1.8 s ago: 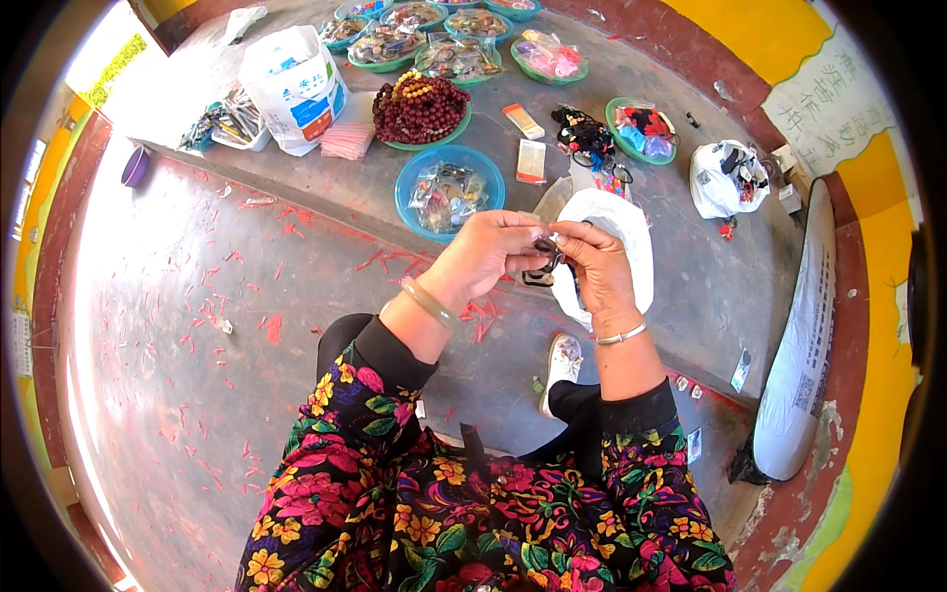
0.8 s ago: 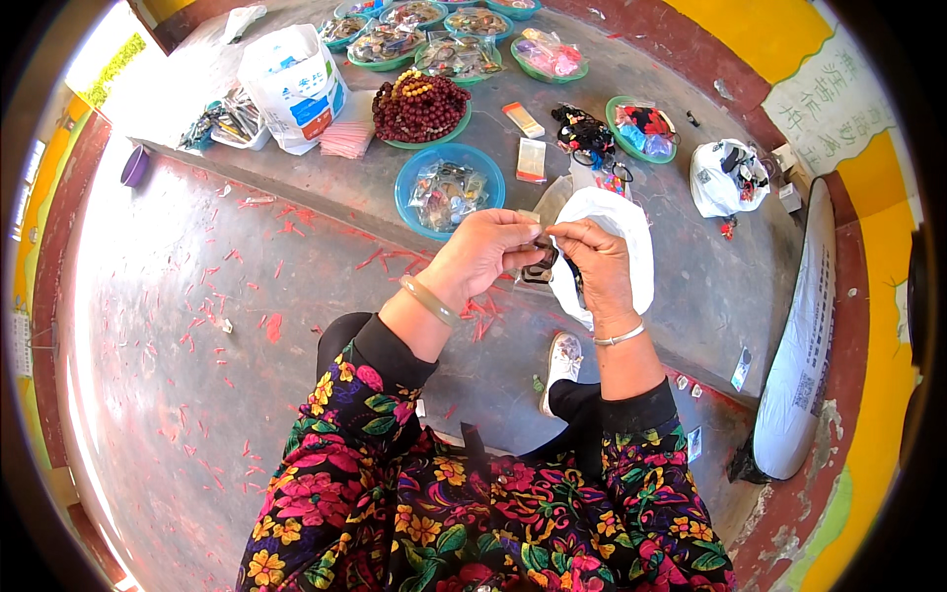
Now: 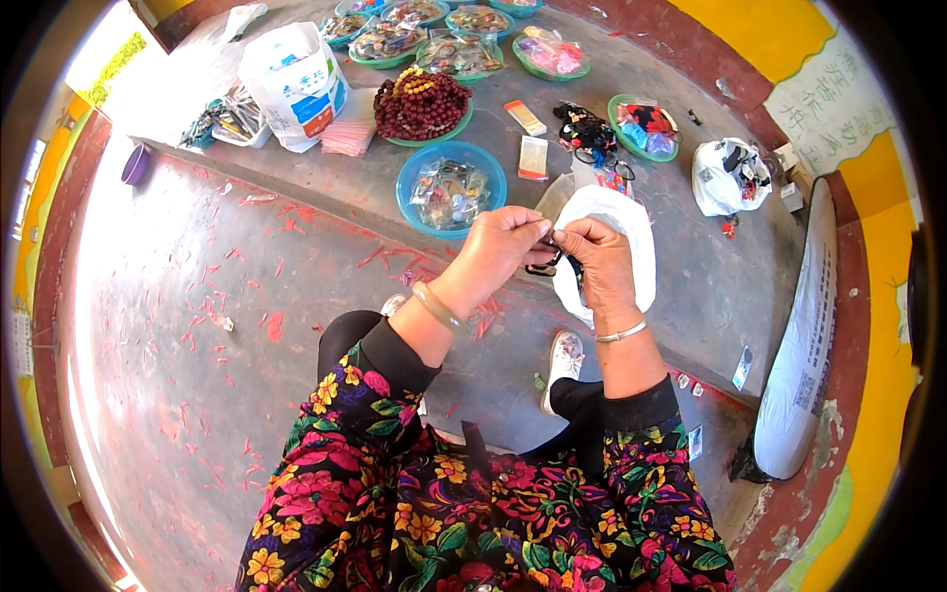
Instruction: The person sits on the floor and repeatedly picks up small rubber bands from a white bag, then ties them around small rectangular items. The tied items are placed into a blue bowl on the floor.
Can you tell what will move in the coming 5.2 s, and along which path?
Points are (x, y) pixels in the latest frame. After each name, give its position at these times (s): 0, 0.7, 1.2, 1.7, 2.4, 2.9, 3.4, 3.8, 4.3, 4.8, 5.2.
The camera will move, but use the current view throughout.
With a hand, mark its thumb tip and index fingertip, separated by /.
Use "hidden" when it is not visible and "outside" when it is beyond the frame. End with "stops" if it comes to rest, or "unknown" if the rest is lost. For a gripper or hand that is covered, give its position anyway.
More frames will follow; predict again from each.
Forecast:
black hair tie in a small clear packet: (543, 258) (542, 259) (545, 261) (550, 251) (548, 257) (545, 254) (545, 254) (531, 230) (531, 226) (552, 235) (514, 261)
left hand: (543, 222)/(550, 227) (551, 233)/(553, 234) (548, 234)/(550, 238) (543, 223)/(547, 229) (549, 226)/(549, 241) (537, 224)/(542, 228) (541, 221)/(552, 229) (514, 198)/(526, 202) (513, 196)/(526, 200) (556, 275)/(529, 289) (551, 343)/(525, 346)
right hand: (558, 235)/(561, 235) (563, 233)/(560, 236) (565, 228)/(562, 237) (580, 222)/(574, 227) (567, 232)/(566, 240) (558, 233)/(557, 239) (562, 230)/(561, 239) (554, 233)/(546, 236) (547, 246)/(548, 251) (572, 247)/(572, 252) (525, 260)/(527, 263)

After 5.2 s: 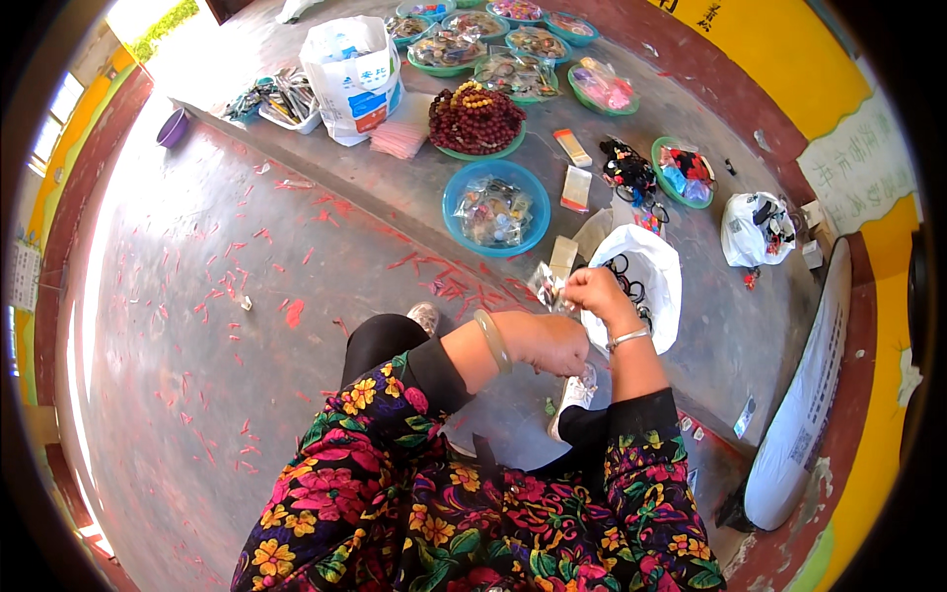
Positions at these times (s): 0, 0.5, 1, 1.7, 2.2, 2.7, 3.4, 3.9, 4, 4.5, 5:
black hair tie in a small clear packet: (549, 287) (521, 212) stops
stack of clear bags with red ends: (562, 256) (562, 256) (562, 256) (555, 252) (582, 232) (683, 268) (735, 280) (702, 285) (701, 290) (715, 315) (691, 305)
left hand: (581, 372)/(554, 371) (554, 328)/(538, 326) (532, 281)/(515, 283) (527, 303)/(512, 297) (553, 264)/(538, 263) (588, 242)/(597, 238) (610, 284)/(613, 275) (602, 298)/(608, 276) (602, 303)/(610, 280) (599, 323)/(609, 294) (598, 307)/(606, 282)
right hand: (564, 288)/(565, 292) (583, 253)/(576, 252) (549, 284)/(560, 289) (548, 282)/(555, 286) (574, 251)/(585, 246) (595, 275)/(599, 265) (621, 264)/(622, 272) (618, 268)/(618, 266) (621, 267)/(621, 265) (625, 268)/(625, 267) (621, 268)/(628, 253)

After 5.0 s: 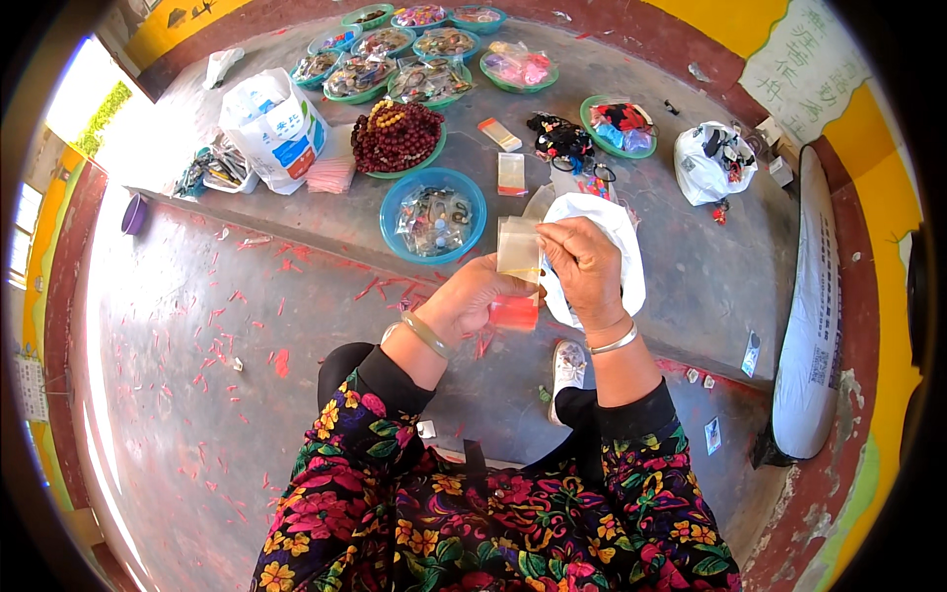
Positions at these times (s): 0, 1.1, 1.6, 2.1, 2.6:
stack of clear bags with red ends: (516, 272) (510, 300) (516, 251) stops
single clear bag with red strip: hidden (568, 228) (561, 246) (545, 250) (516, 243)
left hand: (532, 288)/(538, 260) (508, 309)/(514, 298) (490, 285)/(492, 278) (523, 252)/(537, 225) (509, 252)/(515, 252)
right hand: (540, 242)/(543, 226) (610, 203)/(603, 199) (601, 209)/(593, 207) (569, 227)/(565, 225) (539, 255)/(531, 253)

